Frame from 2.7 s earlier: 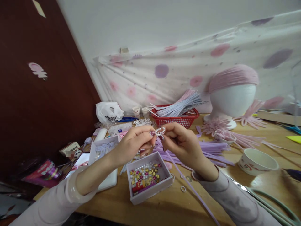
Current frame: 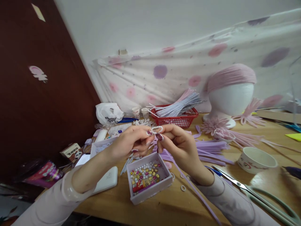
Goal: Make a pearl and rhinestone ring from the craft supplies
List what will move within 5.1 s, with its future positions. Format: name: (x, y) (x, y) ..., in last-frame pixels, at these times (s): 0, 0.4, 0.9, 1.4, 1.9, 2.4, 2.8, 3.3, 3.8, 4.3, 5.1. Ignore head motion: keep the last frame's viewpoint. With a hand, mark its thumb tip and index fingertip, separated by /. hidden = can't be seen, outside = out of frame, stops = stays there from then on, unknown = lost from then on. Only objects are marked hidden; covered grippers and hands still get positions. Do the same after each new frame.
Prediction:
pearl and rhinestone ring: (157, 130) (157, 127) (148, 139) (145, 144) (145, 143) (148, 142) (148, 143) (151, 141) (152, 142) (152, 144) (151, 141)
left hand: (152, 136)/(146, 144) (155, 135)/(153, 146) (148, 139)/(161, 135) (144, 145)/(157, 138) (144, 143)/(154, 139) (145, 139)/(155, 136) (147, 141)/(156, 136) (146, 140)/(158, 135) (148, 141)/(158, 136) (148, 143)/(159, 140) (148, 143)/(156, 136)
right hand: (158, 135)/(158, 135) (160, 133)/(157, 133) (154, 138)/(153, 143) (150, 143)/(151, 148) (150, 143)/(150, 146) (152, 141)/(153, 143) (154, 142)/(151, 143) (154, 141)/(155, 141) (155, 144)/(154, 140) (154, 146)/(154, 144) (156, 142)/(161, 143)

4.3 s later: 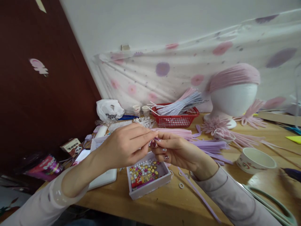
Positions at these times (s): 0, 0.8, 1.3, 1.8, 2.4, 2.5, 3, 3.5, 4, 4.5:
left hand: (149, 140)/(160, 137) (149, 140)/(157, 133) (150, 142)/(153, 141) (148, 143)/(147, 154) (147, 143)/(155, 135) (147, 143)/(156, 136) (146, 144)/(145, 149) (146, 143)/(147, 147) (149, 145)/(153, 142) (146, 147)/(148, 150)
right hand: (155, 143)/(155, 141) (156, 139)/(161, 140) (156, 143)/(159, 144) (153, 151)/(156, 153) (157, 141)/(158, 149) (156, 142)/(161, 150) (155, 145)/(159, 154) (157, 144)/(157, 151) (157, 144)/(162, 154) (157, 148)/(161, 156)

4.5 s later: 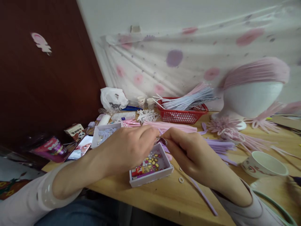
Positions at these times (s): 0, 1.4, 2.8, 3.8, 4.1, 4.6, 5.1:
pearl and rhinestone ring: (158, 139) (156, 140) (151, 140) (153, 139) (154, 146) (156, 145) (153, 137)
left hand: (153, 139)/(154, 142) (154, 139)/(150, 154) (152, 147)/(154, 140) (150, 144)/(155, 139) (148, 144)/(155, 144) (149, 143)/(149, 151) (154, 140)/(155, 138)
right hand: (164, 141)/(169, 151) (164, 150)/(162, 154) (165, 146)/(162, 152) (165, 143)/(165, 152) (165, 146)/(168, 157) (167, 149)/(165, 157) (164, 141)/(163, 148)

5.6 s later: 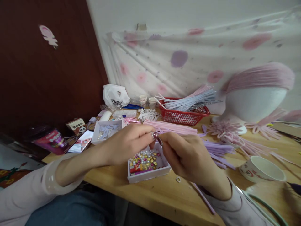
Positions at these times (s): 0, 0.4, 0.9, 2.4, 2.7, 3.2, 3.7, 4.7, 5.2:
pearl and rhinestone ring: (155, 136) (154, 132) (154, 137) (153, 139) (156, 137) (153, 141) (154, 144) (165, 142) (169, 140)
pale green-handled scissors: (253, 201) (253, 201) (253, 201) (253, 201) (253, 201) (253, 201) (253, 201) (242, 199) (244, 199)
left hand: (153, 136)/(147, 146) (153, 136)/(156, 133) (154, 134)/(148, 144) (153, 138)/(148, 151) (155, 145)/(156, 140) (152, 140)/(141, 157) (156, 140)/(146, 165) (164, 141)/(168, 137) (168, 139)/(167, 138)
right hand: (165, 144)/(161, 148) (167, 140)/(163, 145) (163, 145)/(160, 152) (167, 148)/(155, 144) (170, 143)/(161, 144) (169, 147)/(156, 144) (171, 148)/(159, 148) (271, 224)/(248, 207) (266, 222)/(259, 216)

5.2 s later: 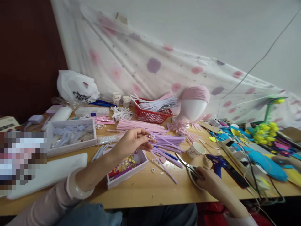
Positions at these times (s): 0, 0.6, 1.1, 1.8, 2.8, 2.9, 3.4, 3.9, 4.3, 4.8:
pearl and rhinestone ring: (151, 137) (155, 148) (156, 152) (153, 148) (150, 161) (146, 159) (145, 153) (146, 159) (145, 157) (143, 156)
pale green-handled scissors: (190, 169) (178, 165) (162, 160) (191, 161) (189, 167) stops
left hand: (151, 136)/(150, 136) (154, 146)/(154, 147) (155, 152)/(158, 153) (153, 146)/(151, 148) (152, 169)/(152, 158) (151, 165)/(152, 158) (145, 154)/(147, 148) (146, 162)/(148, 157) (145, 160)/(145, 156) (145, 159)/(144, 161)

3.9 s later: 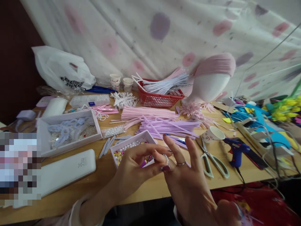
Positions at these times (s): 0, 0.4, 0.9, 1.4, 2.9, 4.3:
pearl and rhinestone ring: (166, 160) (165, 159) (162, 158) (165, 161) (158, 177) hidden
left hand: (167, 164)/(168, 157) (167, 164)/(165, 157) (167, 163)/(164, 164) (169, 172)/(168, 157) (162, 181)/(160, 175) (167, 185)/(170, 184)
right hand: (238, 205)/(190, 139) (240, 199)/(186, 136) (199, 160)/(168, 138) (208, 174)/(187, 136) (201, 142)/(160, 137) (187, 143)/(159, 144)

